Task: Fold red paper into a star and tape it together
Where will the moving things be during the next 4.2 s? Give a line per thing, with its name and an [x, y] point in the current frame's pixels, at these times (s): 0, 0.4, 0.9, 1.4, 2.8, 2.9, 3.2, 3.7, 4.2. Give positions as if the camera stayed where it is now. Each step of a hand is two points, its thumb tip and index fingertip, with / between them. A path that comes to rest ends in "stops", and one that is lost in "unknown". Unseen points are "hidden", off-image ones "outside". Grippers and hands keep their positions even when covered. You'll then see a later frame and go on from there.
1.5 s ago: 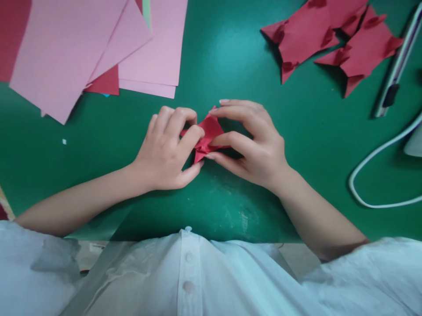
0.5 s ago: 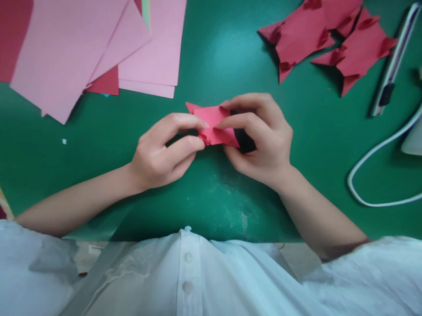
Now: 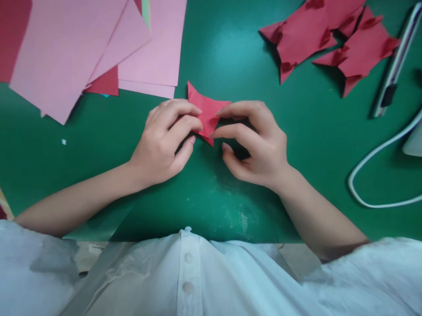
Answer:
red folded paper star: [207, 115] [210, 116] [210, 123] stops
left hand: [192, 136]/[202, 131] [193, 136]/[207, 134] [191, 135]/[205, 137] [197, 138]/[205, 141] [195, 145]/[203, 146] [195, 147]/[206, 149] [198, 146]/[202, 151] [196, 147]/[202, 150] [199, 146]/[201, 147]
right hand: [228, 140]/[211, 138] [226, 132]/[210, 141] [218, 138]/[207, 140] [216, 142]/[206, 141] [216, 138]/[213, 143] [217, 138]/[211, 141] [216, 141]/[210, 141] [220, 142]/[213, 144] [213, 145]/[214, 146]

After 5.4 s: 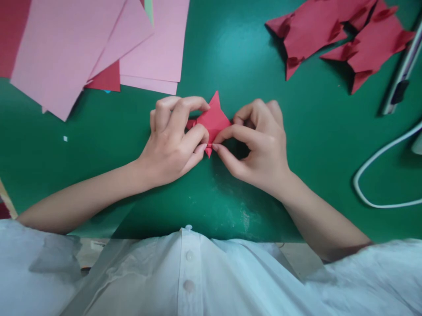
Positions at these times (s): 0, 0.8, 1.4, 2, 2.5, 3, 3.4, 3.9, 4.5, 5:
left hand: [201, 141]/[200, 143] [203, 142]/[206, 136] [201, 141]/[205, 135] [206, 149]/[206, 134] [204, 151]/[207, 132] [192, 137]/[209, 117] [197, 138]/[212, 117] [195, 140]/[207, 140] [197, 140]/[206, 142] [197, 142]/[202, 144]
right hand: [212, 141]/[217, 139] [211, 140]/[223, 99] [212, 143]/[217, 100] [212, 143]/[216, 99] [228, 127]/[227, 114] [232, 130]/[227, 127] [226, 128]/[216, 133] [220, 137]/[213, 136] [223, 138]/[210, 142] [219, 142]/[215, 144]

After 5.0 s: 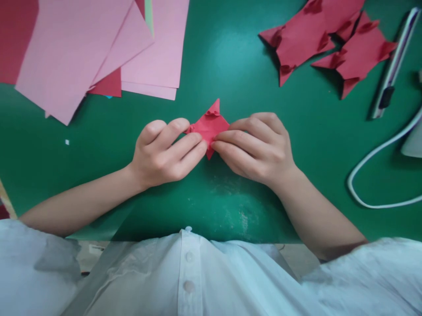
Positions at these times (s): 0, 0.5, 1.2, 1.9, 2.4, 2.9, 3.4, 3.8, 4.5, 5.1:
left hand: [196, 145]/[200, 147] [196, 142]/[197, 148] [203, 143]/[204, 147] [201, 140]/[201, 144] [205, 140]/[200, 146] [206, 142]/[201, 147] [203, 142]/[201, 145] [205, 145]/[200, 146] [203, 147]/[201, 143] [202, 146]/[207, 137]
right hand: [216, 146]/[213, 147] [214, 148]/[213, 147] [215, 146]/[214, 145] [212, 145]/[216, 145] [211, 149]/[212, 146] [214, 146]/[213, 146] [216, 143]/[217, 150] [215, 144]/[213, 148] [213, 144]/[215, 143] [214, 146]/[218, 93]

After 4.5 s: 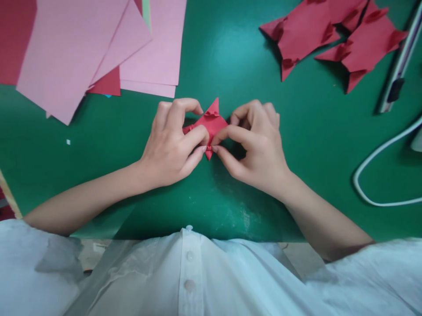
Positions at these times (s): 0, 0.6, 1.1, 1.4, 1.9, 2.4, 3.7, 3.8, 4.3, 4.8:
red folded paper star: [212, 128] [212, 129] [212, 129] [212, 128] [208, 136] [207, 137] [205, 129] stops
left hand: [203, 145]/[201, 141] [203, 144]/[207, 135] [198, 144]/[207, 136] [205, 152]/[207, 132] [203, 149]/[208, 128] [200, 144]/[209, 139] [197, 146]/[204, 146] stops
right hand: [213, 142]/[215, 140] [214, 144]/[217, 90] [217, 143]/[209, 98] [230, 129]/[218, 101] [229, 130]/[205, 136] [214, 141]/[206, 143] stops

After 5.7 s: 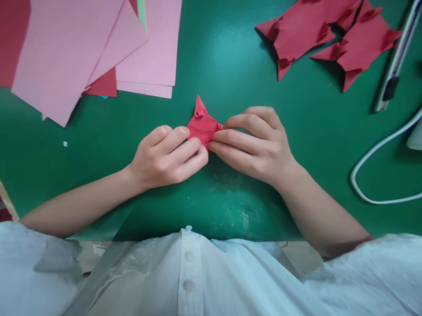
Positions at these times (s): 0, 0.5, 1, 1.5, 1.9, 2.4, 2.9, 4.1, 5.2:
red folded paper star: [202, 128] [203, 128] [204, 128] [205, 127] [205, 128] [205, 128] [204, 130] [206, 133] [295, 88]
left hand: [195, 147]/[200, 151] [200, 145]/[197, 151] [200, 143]/[196, 148] [200, 144]/[197, 144] [202, 143]/[196, 144] [200, 142]/[198, 145] [199, 145]/[201, 139] [197, 142]/[196, 116] [200, 146]/[207, 128]
right hand: [211, 144]/[206, 147] [209, 151]/[207, 150] [206, 147]/[206, 142] [209, 141]/[208, 140] [207, 142]/[210, 142] [209, 141]/[211, 142] [206, 144]/[212, 107] [205, 142]/[216, 115] [318, 60]/[309, 66]

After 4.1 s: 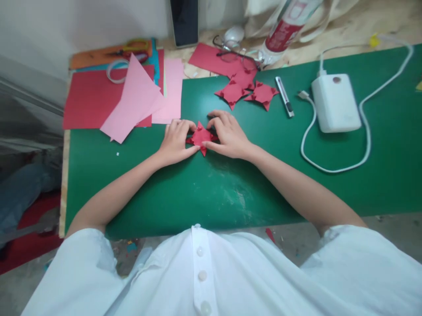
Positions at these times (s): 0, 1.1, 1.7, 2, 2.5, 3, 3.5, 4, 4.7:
red folded paper star: [202, 139] [242, 114] stops
white tape roll: [119, 72] [119, 72] [102, 74] [92, 60] [130, 112] [131, 111] [130, 113] [123, 108] [184, 147]
scissors with yellow and red handles: [127, 51] [127, 51] [127, 51] [127, 51] [127, 51] [126, 32] [124, 2] [225, 152] [224, 156]
left hand: [198, 146]/[195, 131] [199, 145]/[202, 137] [125, 77]/[117, 66] [113, 72]/[105, 58] [138, 124]/[140, 125] [139, 123]/[141, 124] [138, 123]/[140, 125] [136, 124]/[135, 126] [178, 162]/[176, 146]
right hand: [202, 143]/[206, 130] [246, 102]/[246, 105] [247, 96]/[245, 98] [247, 97]/[246, 98] [160, 100]/[160, 92] unknown

